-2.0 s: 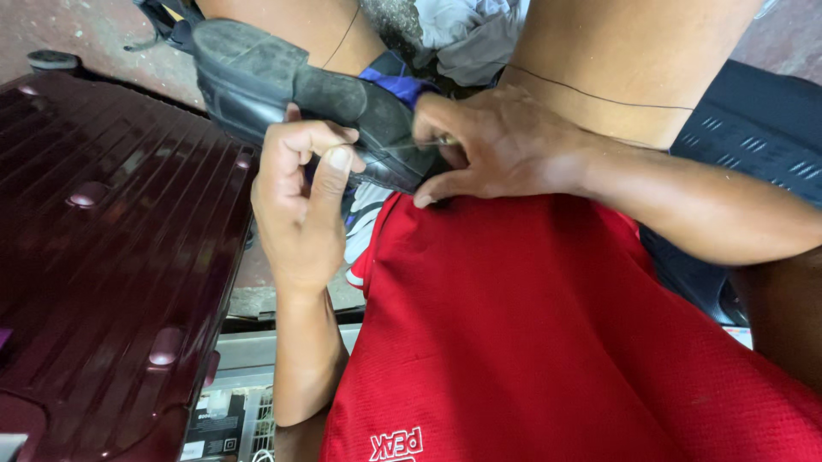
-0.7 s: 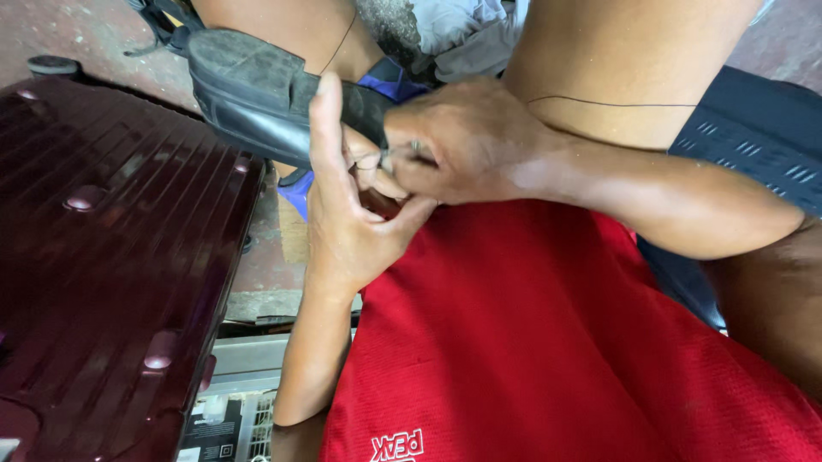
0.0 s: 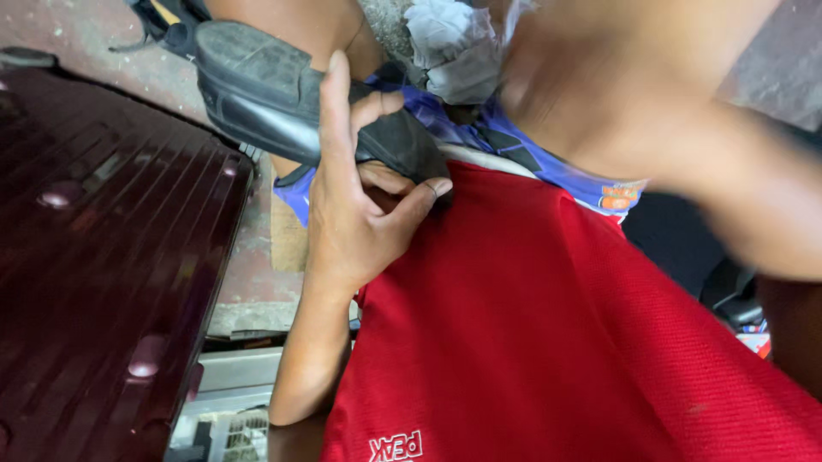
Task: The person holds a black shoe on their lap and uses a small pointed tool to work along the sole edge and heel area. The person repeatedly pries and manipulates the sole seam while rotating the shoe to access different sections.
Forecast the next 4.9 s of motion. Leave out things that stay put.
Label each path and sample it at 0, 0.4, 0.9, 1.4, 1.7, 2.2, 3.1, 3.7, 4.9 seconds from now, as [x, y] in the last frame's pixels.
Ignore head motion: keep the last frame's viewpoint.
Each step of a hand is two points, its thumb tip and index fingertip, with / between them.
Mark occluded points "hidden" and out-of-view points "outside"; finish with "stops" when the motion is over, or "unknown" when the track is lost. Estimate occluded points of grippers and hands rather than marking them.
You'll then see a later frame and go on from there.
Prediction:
black leather shoe: [308, 113] [298, 102] [325, 89] [323, 113] [320, 110] [325, 120] [326, 134] [346, 130] [326, 113]
small stitching awl: [430, 162] [431, 167] [456, 134] [455, 139] [456, 139] [459, 138] [426, 123] [454, 118] [412, 58]
thin black thread: [433, 68] [338, 41] [359, 37] [356, 49] [353, 53] [357, 49] [356, 56] stops
left hand: [441, 183]/[331, 61] [418, 187]/[369, 85] [327, 135]/[320, 137] [350, 159]/[340, 162] [204, 149]/[199, 172] [350, 167]/[337, 164] [347, 171]/[343, 159] [367, 169]/[357, 180] [384, 163]/[359, 132]
right hand: [533, 130]/[489, 79] [433, 210]/[394, 133] [411, 180]/[400, 104] [416, 188]/[399, 117] [414, 181]/[396, 118] [422, 189]/[397, 123] [442, 143]/[441, 131] [467, 135]/[480, 125] [399, 99]/[420, 127]

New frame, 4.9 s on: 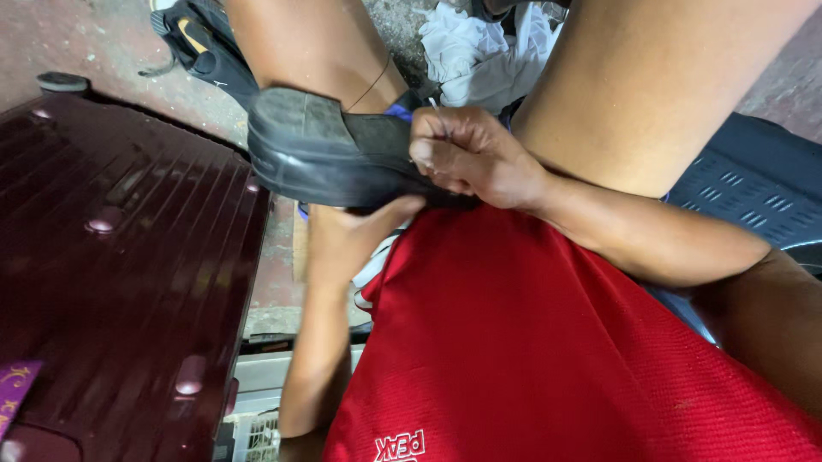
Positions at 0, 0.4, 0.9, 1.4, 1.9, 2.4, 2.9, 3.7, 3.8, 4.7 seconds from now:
black leather shoe: [349, 154] [330, 179] [313, 221] [306, 220] [324, 201] [338, 159] [339, 151] [355, 152] [363, 153] [373, 156]
small stitching awl: [433, 107] [428, 183] [422, 293] [424, 299] [426, 238] [427, 187] [447, 172] [481, 147] [482, 141] [498, 148]
thin black thread: [372, 85] [372, 85] [372, 85] [372, 85] [372, 85] [372, 85] [372, 85] [390, 95] [389, 92] [395, 97]
left hand: [405, 198]/[381, 170] [379, 229]/[360, 195] [367, 284]/[338, 217] [376, 286]/[347, 231] [389, 251]/[369, 218] [413, 222]/[380, 191] [423, 211]/[395, 186] [353, 178]/[336, 173] [375, 195]/[351, 193] [349, 173]/[355, 188]
right hand: [421, 147]/[440, 167] [493, 121]/[466, 119] [478, 285]/[439, 288] [462, 293]/[443, 293] [481, 255]/[443, 241] [460, 188]/[439, 184] [443, 196]/[444, 188] [461, 174]/[440, 168] [465, 166]/[443, 165] [476, 168]/[463, 162]

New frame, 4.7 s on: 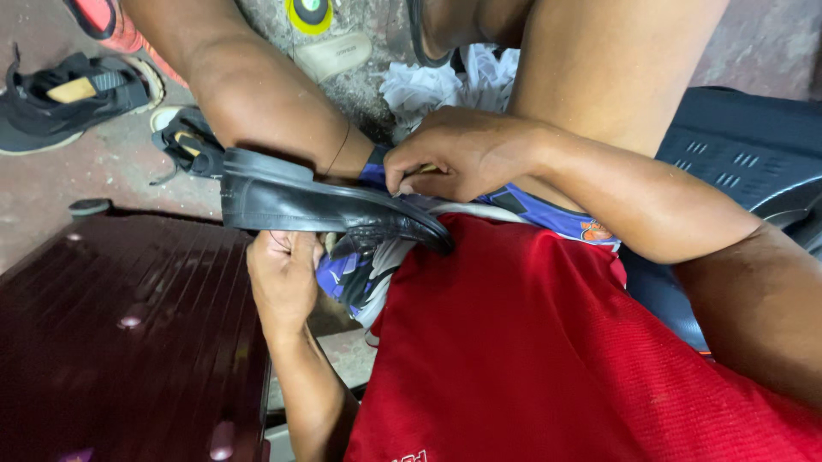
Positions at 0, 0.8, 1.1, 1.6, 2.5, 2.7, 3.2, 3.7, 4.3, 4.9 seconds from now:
black leather shoe: [327, 203] [334, 208] [326, 209] [326, 215] [313, 220] [314, 221] [305, 214] [316, 211] [308, 215] [293, 189]
small stitching awl: [424, 169] [419, 164] [414, 169] [414, 175] [392, 213] [392, 212] hidden hidden hidden hidden
thin black thread: [342, 148] [337, 153] [334, 152] [337, 151] [330, 146] [330, 147] [326, 142] [333, 142] [323, 137] [323, 137]
left hand: [309, 222]/[317, 234] [346, 231]/[336, 234] [279, 254]/[288, 255] [286, 230]/[302, 241] [336, 239]/[330, 230] [336, 238]/[329, 229] [333, 231]/[329, 224] [340, 236]/[333, 232] [301, 238]/[296, 229] [400, 214]/[361, 182]
right hand: [409, 192]/[397, 189] [411, 191]/[401, 185] [405, 196]/[396, 190] [403, 196]/[394, 192] [408, 214]/[407, 204] [406, 211]/[408, 202] [413, 211]/[403, 202] [416, 213]/[410, 200] [391, 222]/[425, 186] [426, 179]/[475, 155]

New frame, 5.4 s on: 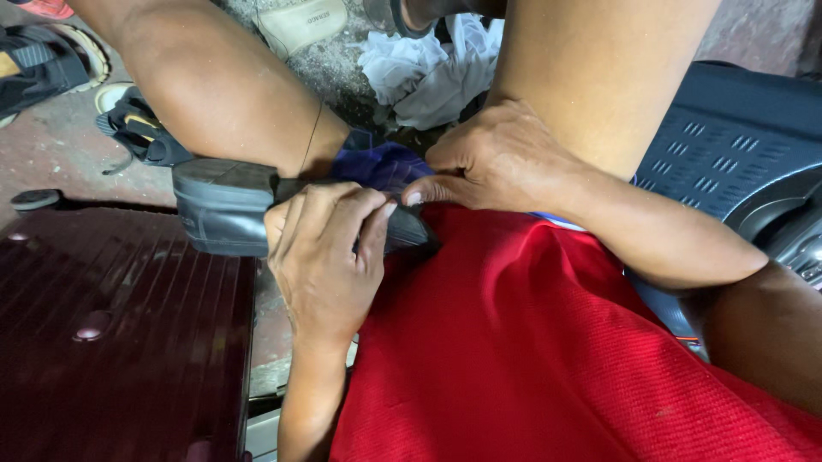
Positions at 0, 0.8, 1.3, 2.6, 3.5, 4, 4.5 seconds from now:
black leather shoe: [263, 208] [272, 202] [313, 202] [225, 221] [326, 229] [315, 223] [297, 222]
small stitching awl: hidden hidden [389, 192] hidden hidden hidden [318, 220]
thin black thread: [312, 135] [325, 126] [316, 135] hidden outside [249, 150] [249, 150]
left hand: [389, 203]/[375, 198] [379, 193]/[375, 191] [318, 222]/[298, 195] [367, 253]/[302, 171] [307, 209]/[238, 174] unknown
right hand: [409, 204]/[459, 177] [415, 223]/[460, 186] [399, 205]/[390, 193] [329, 272]/[327, 227] outside [343, 243]/[301, 217] [327, 269]/[281, 220]

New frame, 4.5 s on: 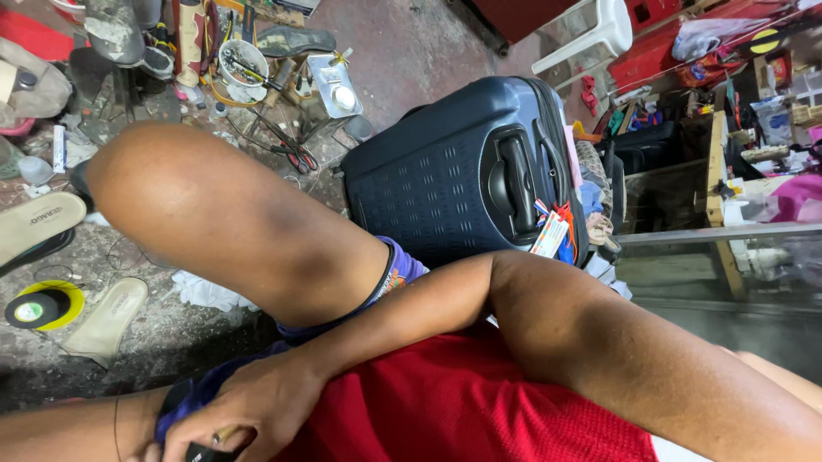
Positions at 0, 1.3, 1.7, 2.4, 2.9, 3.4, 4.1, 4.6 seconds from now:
black leather shoe: [205, 453] [171, 457] [164, 460] [180, 455] [167, 454] [193, 450] [208, 456] [207, 449]
small stitching awl: [221, 438] [247, 365] [252, 364] [254, 373] [256, 371] [262, 373] [223, 404] [225, 377]
thin black thread: [116, 430] [159, 382] [162, 382] [161, 380] [155, 381] [174, 369] [171, 381] [171, 381]
left hand: [183, 426]/[160, 429] outside outside [234, 449]/[213, 449] outside [253, 446]/[240, 436] [250, 451]/[234, 451] [250, 446]/[253, 447]
right hand: outside [265, 424]/[219, 398] [264, 421]/[223, 397] [267, 419]/[227, 392] [270, 420]/[229, 396] [283, 416]/[218, 376] [250, 387]/[245, 383] [258, 364]/[252, 361]

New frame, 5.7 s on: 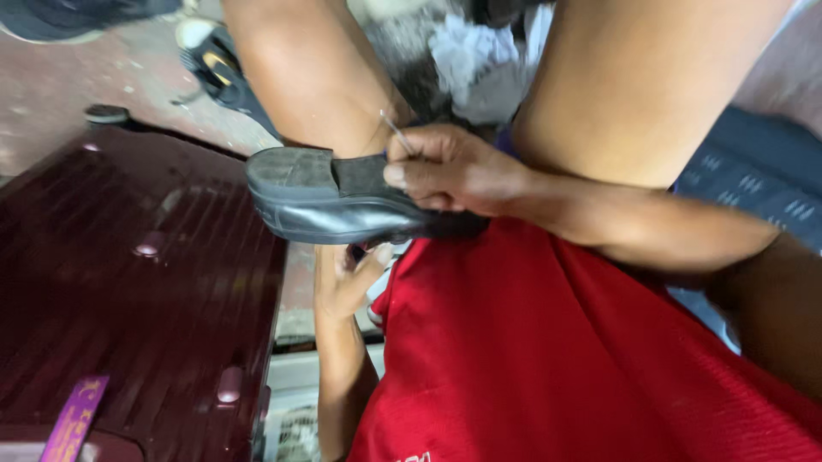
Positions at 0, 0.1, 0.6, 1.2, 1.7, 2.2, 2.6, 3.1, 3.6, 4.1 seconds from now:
black leather shoe: [349, 199] [346, 200] [304, 236] [317, 248] [321, 236] [341, 197] [338, 181] [331, 187] [362, 181] [349, 183]
small stitching awl: [398, 135] [383, 146] [395, 224] [412, 334] [414, 295] [425, 214] [427, 206] [428, 196] [461, 179] [451, 180]
left hand: [385, 242]/[375, 220] [382, 229]/[374, 211] [346, 279]/[316, 229] [370, 300]/[339, 235] [376, 281]/[360, 239] [412, 254]/[380, 213] [415, 237]/[384, 208] [320, 237]/[317, 237] [373, 220]/[370, 209] [284, 216]/[303, 231]
right hand: [389, 175]/[411, 187] [383, 187]/[403, 200] [512, 187]/[481, 174] [457, 316]/[426, 324] [461, 283]/[426, 285] [451, 208]/[427, 211] [430, 207]/[430, 205] [413, 206]/[411, 201] [437, 197]/[427, 190] [438, 197]/[422, 191]

